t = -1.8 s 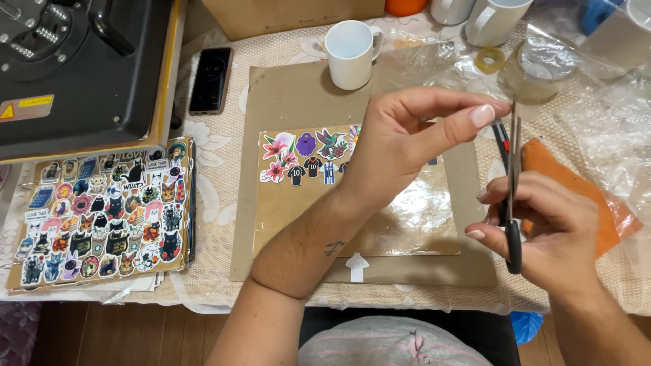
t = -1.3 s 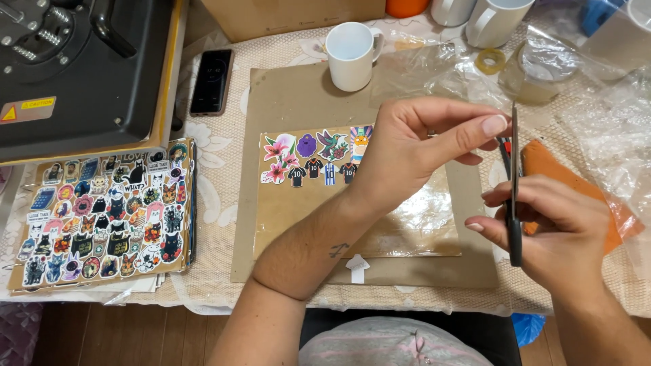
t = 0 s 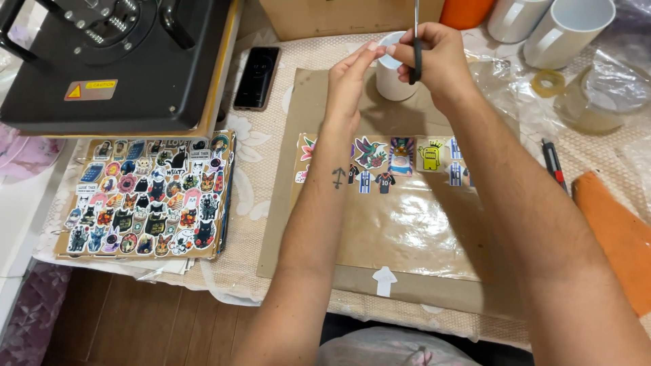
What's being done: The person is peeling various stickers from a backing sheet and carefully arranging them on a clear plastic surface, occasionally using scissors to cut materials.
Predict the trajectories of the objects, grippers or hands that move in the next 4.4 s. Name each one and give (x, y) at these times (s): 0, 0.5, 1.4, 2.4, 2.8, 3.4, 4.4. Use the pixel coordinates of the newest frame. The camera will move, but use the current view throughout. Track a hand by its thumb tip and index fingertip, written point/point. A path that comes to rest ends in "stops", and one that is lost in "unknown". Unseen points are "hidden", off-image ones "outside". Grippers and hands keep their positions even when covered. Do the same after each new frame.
black-handled scissors: (417, 36) (418, 32) (415, 37) (454, 111) (518, 144) (603, 176) (603, 176)
piece of clear tape: (384, 50) (386, 42) hidden (413, 68) (443, 61) hidden (584, 185)
left hand: (376, 45)/(385, 45) (378, 38)/(391, 48) (353, 46)/(344, 38) (413, 60)/(412, 66) (439, 62)/(438, 66) (543, 138)/(559, 140) (563, 178)/(595, 177)
right hand: (386, 44)/(403, 43) (390, 43)/(405, 39) (406, 60)/(411, 56) (467, 132)/(472, 126) (510, 171)/(519, 128) (550, 187)/(554, 202) (560, 192)/(583, 192)

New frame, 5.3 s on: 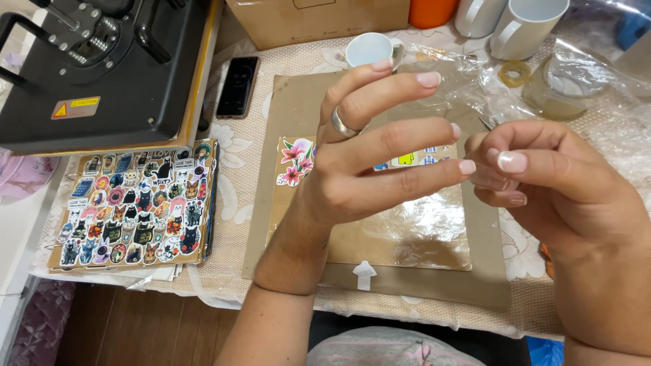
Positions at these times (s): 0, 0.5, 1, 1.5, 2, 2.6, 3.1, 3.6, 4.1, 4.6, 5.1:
blue striped jersey sticker with white back: (364, 273) (364, 273) (364, 273) (364, 273) (364, 273) (364, 273) (364, 273) (363, 273) (405, 241) (404, 245) (386, 226)
piece of clear tape: (481, 166) (475, 161) (483, 158) (467, 154) (460, 156) (490, 139) hidden hidden hidden hidden hidden
left hand: (458, 144)/(477, 161) (461, 173)/(471, 176) (471, 154)/(460, 119) (454, 157)/(455, 82) (453, 154)/(466, 72) (474, 157)/(484, 130) (459, 199)/(455, 165) (351, 296)/(367, 281) (388, 264)/(398, 257) (375, 272)/(383, 261) (364, 273)/(377, 255)
right hand: (500, 162)/(494, 169) (502, 163)/(487, 155) (493, 160)/(500, 148) (469, 178)/(490, 148) (472, 155)/(470, 157) (497, 152)/(505, 136) (556, 159)/(543, 131) (569, 109)/(560, 81) (433, 267)/(433, 238) (416, 287)/(439, 250) (393, 247)/(410, 230)

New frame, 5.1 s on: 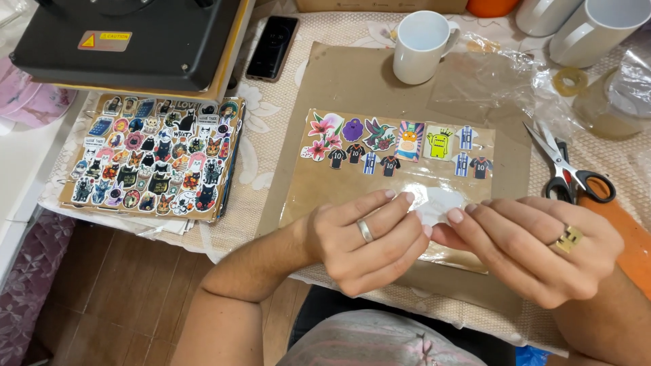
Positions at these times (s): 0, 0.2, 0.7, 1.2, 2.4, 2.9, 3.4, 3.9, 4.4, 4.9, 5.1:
blue striped jersey sticker with white back: (435, 206) (436, 207) (435, 201) (428, 172) (411, 170) stops
white mug: (596, 30) (596, 30) (596, 30) (596, 30) (596, 30) (596, 30) (602, 14) (579, 47) (611, 19) (602, 35) (602, 35)
left hand: (413, 249)/(423, 233) (413, 254)/(422, 236) (419, 251)/(427, 230) (418, 188)/(416, 177) (388, 219)/(393, 203) (387, 222)/(393, 205) (388, 217)/(394, 200) (386, 218)/(392, 201) (387, 218)/(392, 202) stops
right hand: (435, 230)/(457, 215) (439, 227)/(456, 211) (467, 220)/(450, 206) (438, 163)/(445, 162) (423, 168)/(425, 139) (414, 163)/(423, 138) (593, 45)/(580, 42) (576, 87)/(563, 78) (597, 47)/(595, 42) (438, 68)/(438, 38) (434, 80)/(427, 69)

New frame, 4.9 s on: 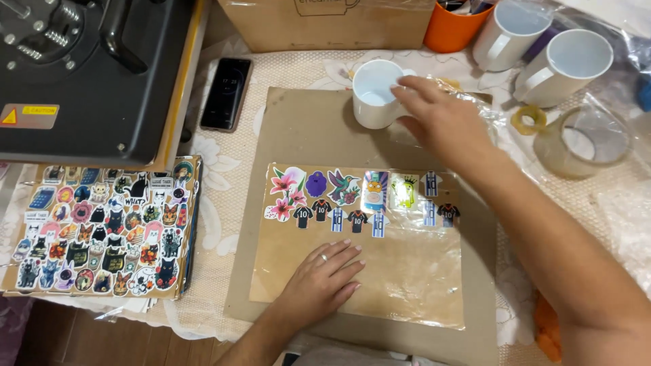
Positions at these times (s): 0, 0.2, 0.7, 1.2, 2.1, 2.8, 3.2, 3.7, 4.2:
white mug: (511, 35) (511, 35) (511, 35) (510, 33) (496, 40) (411, 245) (432, 227) (362, 194) (480, 93)
small round sticker with white back: hidden hidden hidden hidden hidden hidden hidden (455, 234) (503, 224)
left hand: (358, 282)/(362, 267) (357, 284)/(361, 267) (357, 282)/(360, 266) (356, 281)/(360, 266) (358, 285)/(358, 260) (417, 299)/(395, 208) (455, 301)/(481, 235) (331, 223)/(340, 184) (500, 135)/(430, 86)
right hand: (399, 119)/(396, 90) (397, 128)/(389, 118) (379, 117)/(374, 107) (484, 63)/(496, 41) (490, 72)/(493, 74) (489, 241)/(444, 221) (438, 233)/(426, 203) (456, 241)/(455, 222) (499, 220)/(505, 212)

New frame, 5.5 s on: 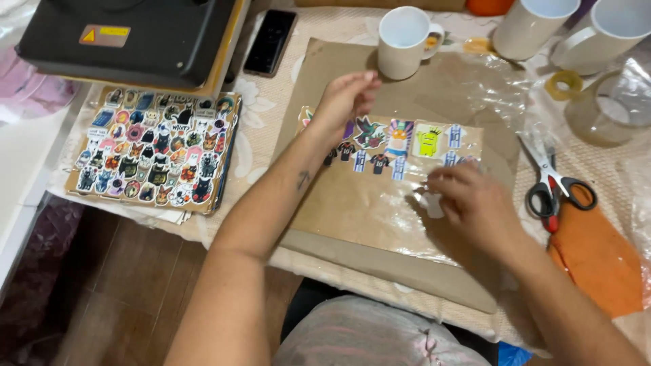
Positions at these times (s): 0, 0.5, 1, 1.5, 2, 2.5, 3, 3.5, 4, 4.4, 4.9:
black-handled scissors: (547, 173) (547, 173) (547, 173) (547, 173) (539, 173) (540, 182) (575, 275) (512, 237) (577, 238) (610, 191) (641, 198)
strip of clear tape: hidden hidden hidden (394, 48) (436, 91) (514, 171) (500, 167) (510, 186) (504, 200) (499, 211) (515, 182)
left hand: (369, 75)/(374, 74) (369, 49)/(376, 53) (376, 53)/(374, 50) (381, 44)/(382, 42) (479, 146)/(494, 46) (495, 188)/(499, 165) (492, 172)/(491, 157) (497, 186)/(506, 112) (497, 195)/(506, 106) (495, 206)/(495, 194) (504, 178)/(510, 147)
right hand: (442, 197)/(424, 186) (401, 55)/(400, 46) (401, 47)/(399, 46) (408, 65)/(410, 23) (546, 198)/(546, 181) (528, 207)/(554, 208) (542, 297)/(558, 257) (465, 256)/(484, 262) (505, 245)/(521, 243) (513, 213)/(554, 214) (534, 186)/(581, 205)

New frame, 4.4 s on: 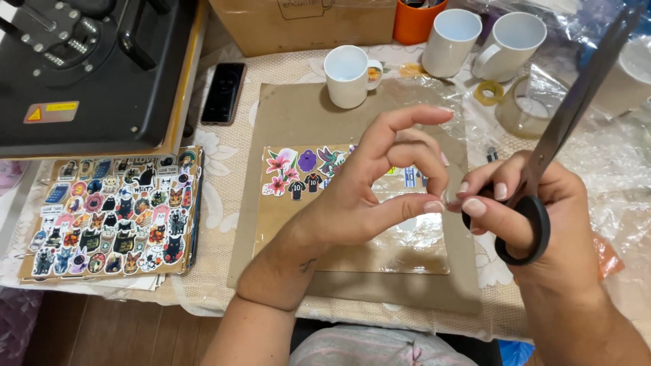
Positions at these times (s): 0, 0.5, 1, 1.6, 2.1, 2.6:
black-handled scissors: (531, 173) (555, 175) (551, 165) (435, 184) (436, 180) (447, 166)
strip of clear tape: (451, 206) (461, 179) (450, 161) (411, 158) (412, 153) (391, 133)
left hand: (442, 202)/(440, 192) (446, 176)/(445, 149) (436, 159)/(431, 160) (400, 145)/(406, 144) (402, 144)/(410, 140) (382, 136)/(383, 135)
right hand: (466, 206)/(499, 201) (476, 180)/(517, 189) (477, 171)/(510, 178) (395, 227)/(417, 212) (396, 197)/(417, 207) (422, 168)/(433, 179)

